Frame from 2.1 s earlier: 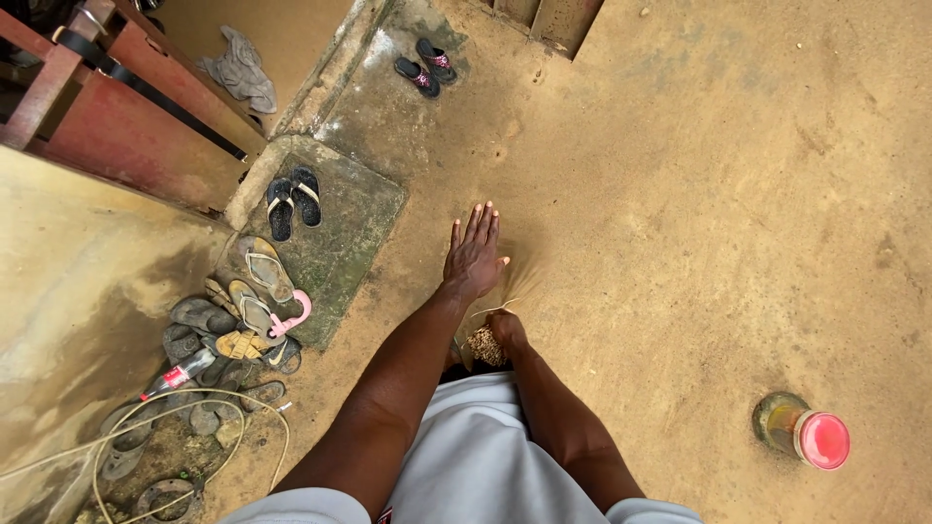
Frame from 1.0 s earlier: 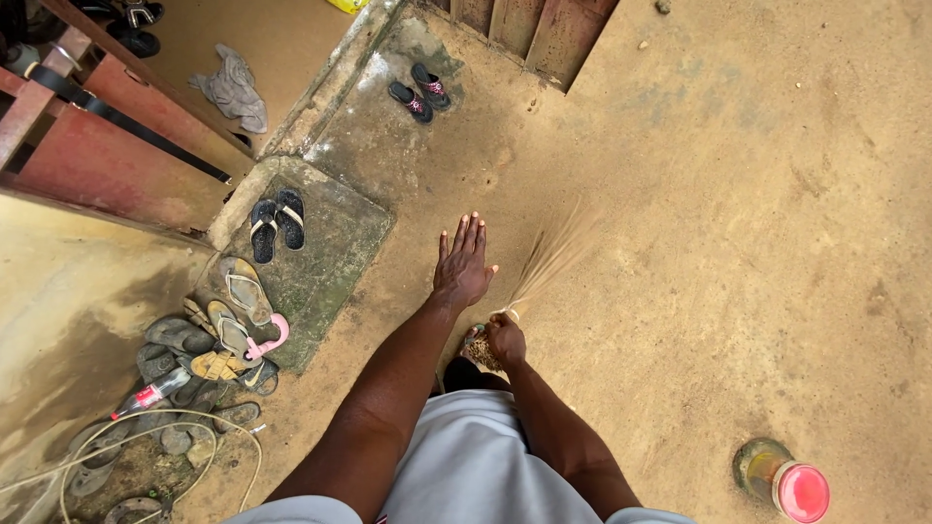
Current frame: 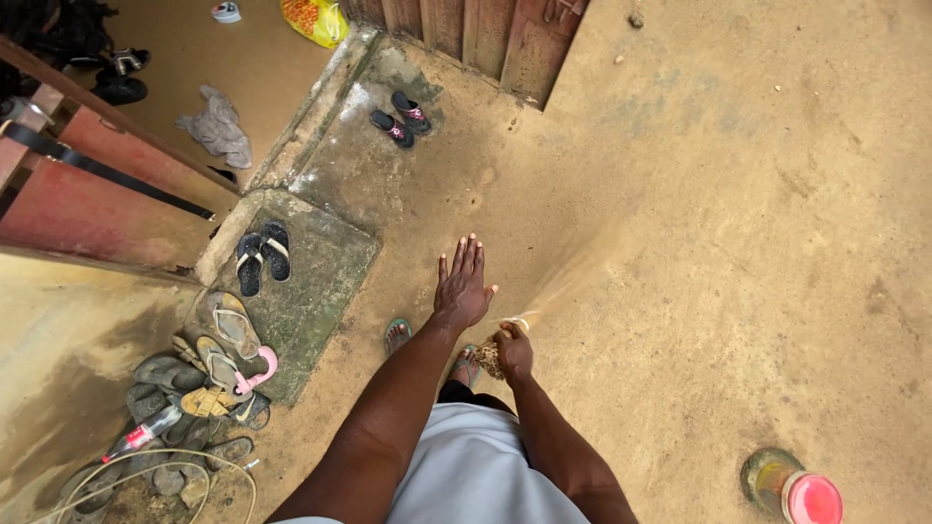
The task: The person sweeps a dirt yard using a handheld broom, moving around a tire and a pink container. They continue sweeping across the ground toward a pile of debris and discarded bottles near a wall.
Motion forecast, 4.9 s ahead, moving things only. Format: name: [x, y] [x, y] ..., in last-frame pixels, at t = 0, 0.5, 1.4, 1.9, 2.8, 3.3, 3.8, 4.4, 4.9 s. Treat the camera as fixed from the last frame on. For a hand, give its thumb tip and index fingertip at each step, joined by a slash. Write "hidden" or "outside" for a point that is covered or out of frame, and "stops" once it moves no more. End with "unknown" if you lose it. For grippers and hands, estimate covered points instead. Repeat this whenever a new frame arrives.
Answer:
straw hand broom: [539, 307] [461, 373] [446, 363] [523, 314] [530, 314] [427, 259] [524, 309] [465, 325] [446, 328]
left hand: [494, 286]/[477, 242] [492, 285]/[479, 239] [488, 286]/[478, 239] [487, 288]/[482, 241] [488, 291]/[484, 243] [487, 284]/[486, 236] [486, 285]/[487, 238] [488, 284]/[491, 236] [491, 288]/[499, 241]
right hand: [497, 334]/[498, 329] [457, 350]/[445, 347] [448, 341]/[438, 333] [483, 336]/[485, 328] [485, 327]/[486, 325] [452, 342]/[427, 312] [477, 325]/[483, 318] [457, 329]/[449, 329] [447, 311]/[453, 302]

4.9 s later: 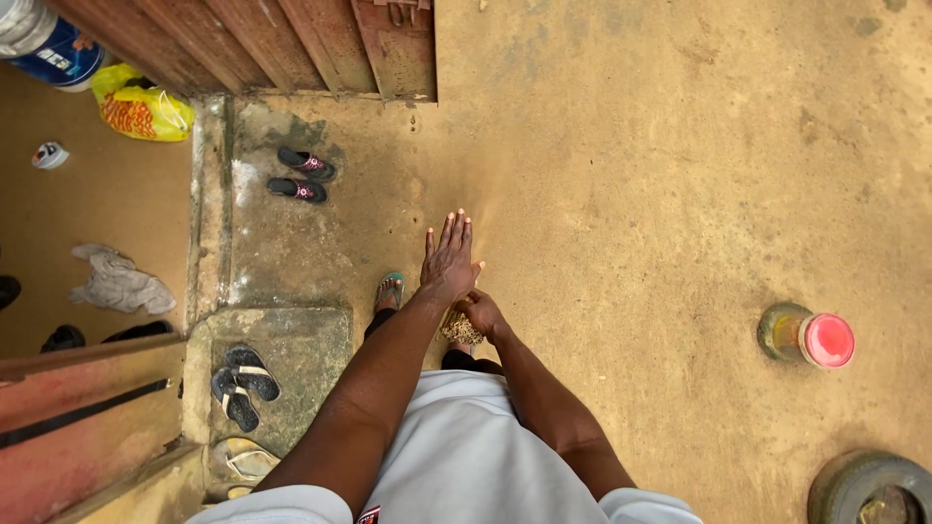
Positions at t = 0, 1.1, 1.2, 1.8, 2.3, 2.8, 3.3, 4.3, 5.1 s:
straw hand broom: [463, 320] [406, 237] [401, 242] [458, 285] [411, 340] [407, 332] [427, 309] [361, 323] [428, 372]
left hand: [482, 264]/[466, 218] [465, 266]/[463, 216] [462, 266]/[461, 217] [457, 270]/[462, 222] [455, 274]/[461, 226] [457, 277]/[465, 229] [454, 278]/[463, 230] [425, 273]/[445, 229] [398, 287]/[429, 251]
right hand: [456, 305]/[456, 295] [404, 304]/[407, 301] [406, 316]/[405, 319] [428, 300]/[429, 297] [408, 312]/[408, 318] [410, 306]/[410, 300] [408, 318]/[407, 321] [358, 300]/[358, 305] [382, 354]/[406, 367]

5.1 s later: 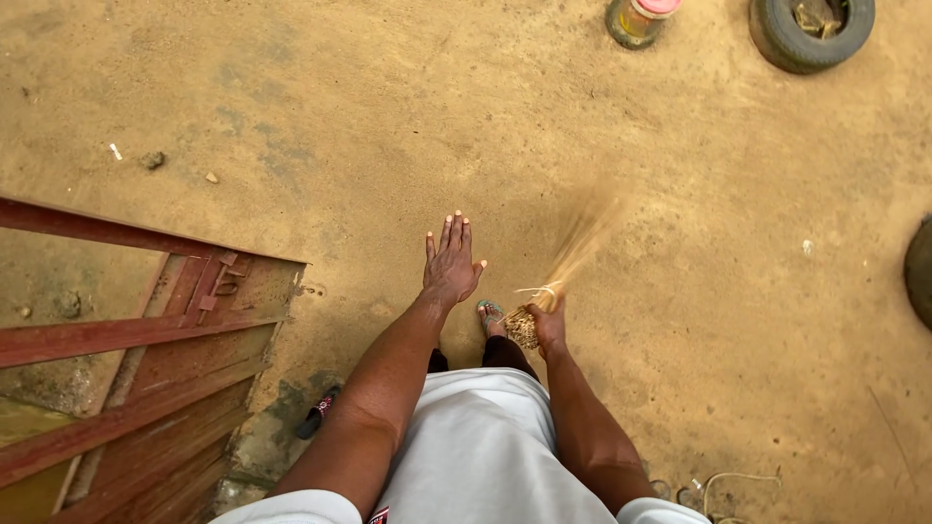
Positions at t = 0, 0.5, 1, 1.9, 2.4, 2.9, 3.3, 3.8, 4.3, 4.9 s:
straw hand broom: [559, 274] [482, 297] [552, 288] [516, 284] [509, 299] [523, 278] [538, 317] [490, 268] [524, 321] [514, 285]
right hand: [525, 304]/[544, 291] [474, 316]/[482, 306] [520, 334]/[542, 324] [494, 333]/[516, 322] [495, 331]/[496, 336] [497, 336]/[519, 317] [511, 342]/[516, 346] [478, 335]/[498, 310] [495, 339]/[491, 347] [487, 341]/[505, 325]

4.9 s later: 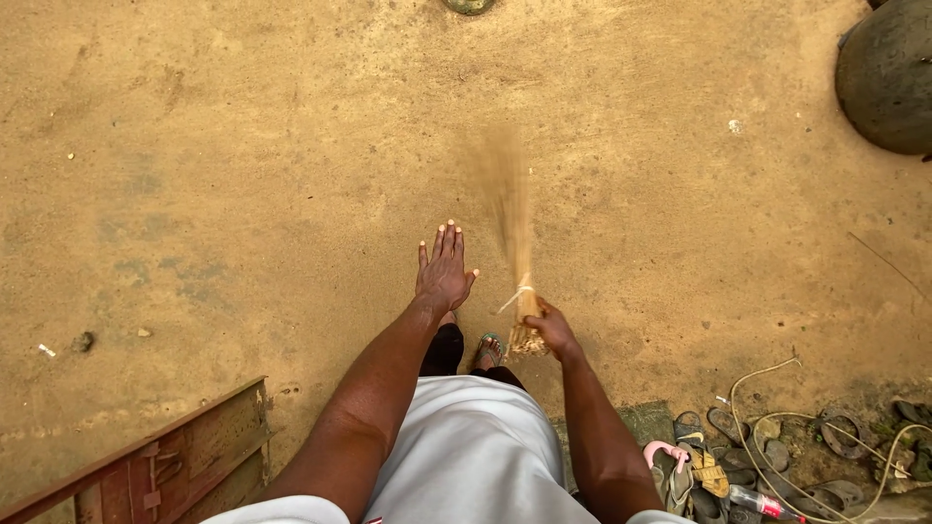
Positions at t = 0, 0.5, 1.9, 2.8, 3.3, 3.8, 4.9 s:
straw hand broom: [520, 259] [496, 291] [500, 246] [480, 270] [561, 257] [474, 263] [482, 239]
left hand: [477, 271]/[458, 229] [476, 271]/[457, 229] [474, 261]/[451, 220] [476, 254]/[450, 215] [477, 250]/[451, 214] stops
right hand: [520, 323]/[529, 299] [490, 331]/[495, 331] [511, 309]/[523, 283] [496, 308]/[498, 276] [542, 290]/[546, 295] [502, 312]/[500, 279] [513, 306]/[518, 271]

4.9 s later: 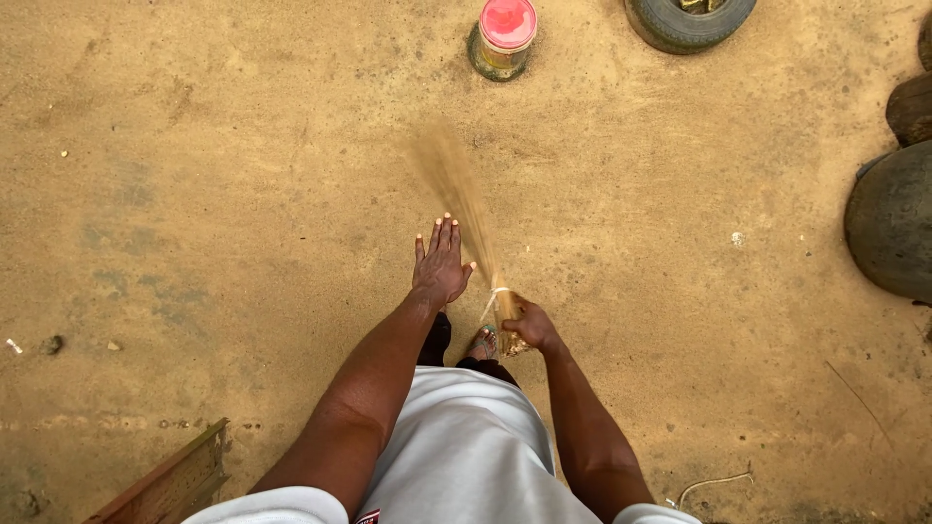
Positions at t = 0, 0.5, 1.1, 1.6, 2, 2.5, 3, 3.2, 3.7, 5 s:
straw hand broom: [482, 258] [516, 273] [533, 240] [487, 293] [499, 244] [518, 259] [496, 239] [554, 238] [468, 254] [507, 231]
right hand: [500, 329]/[511, 295] [505, 319]/[510, 324] [525, 303]/[541, 280] [484, 319]/[490, 311] [516, 306]/[524, 281] [516, 303]/[524, 305] [519, 311]/[529, 280] [539, 297]/[560, 283] [490, 307]/[497, 272] [525, 304]/[534, 271]

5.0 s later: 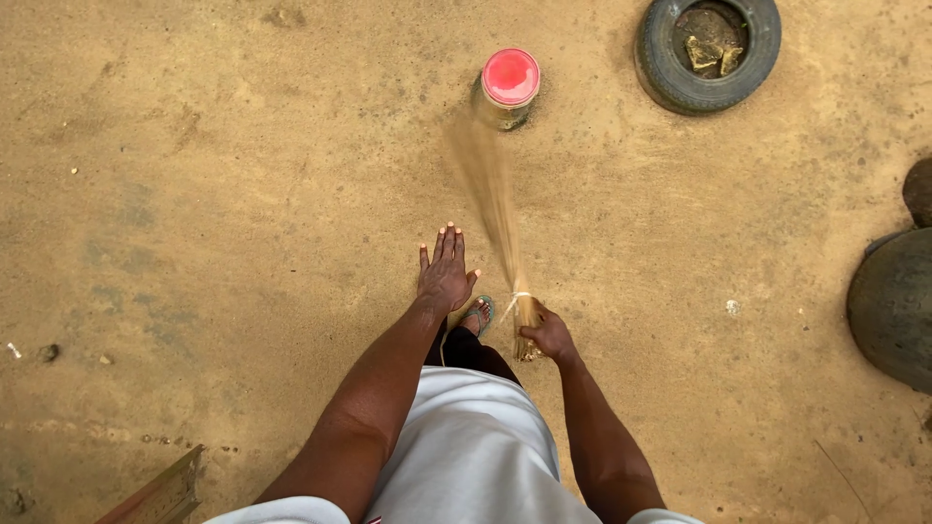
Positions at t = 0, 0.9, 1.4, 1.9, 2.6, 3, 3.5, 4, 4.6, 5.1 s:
straw hand broom: [510, 258] [481, 278] [554, 277] [478, 266] [499, 265] [489, 240] [555, 262] [474, 255] [566, 279] [537, 265]
right hand: [518, 332]/[532, 300] [501, 338]/[506, 305] [535, 321]/[550, 319] [505, 347]/[510, 305] [506, 321]/[517, 315] [518, 323]/[525, 282] [529, 295]/[528, 296] [499, 329]/[502, 292] [537, 298]/[554, 301] [527, 325]/[545, 309]

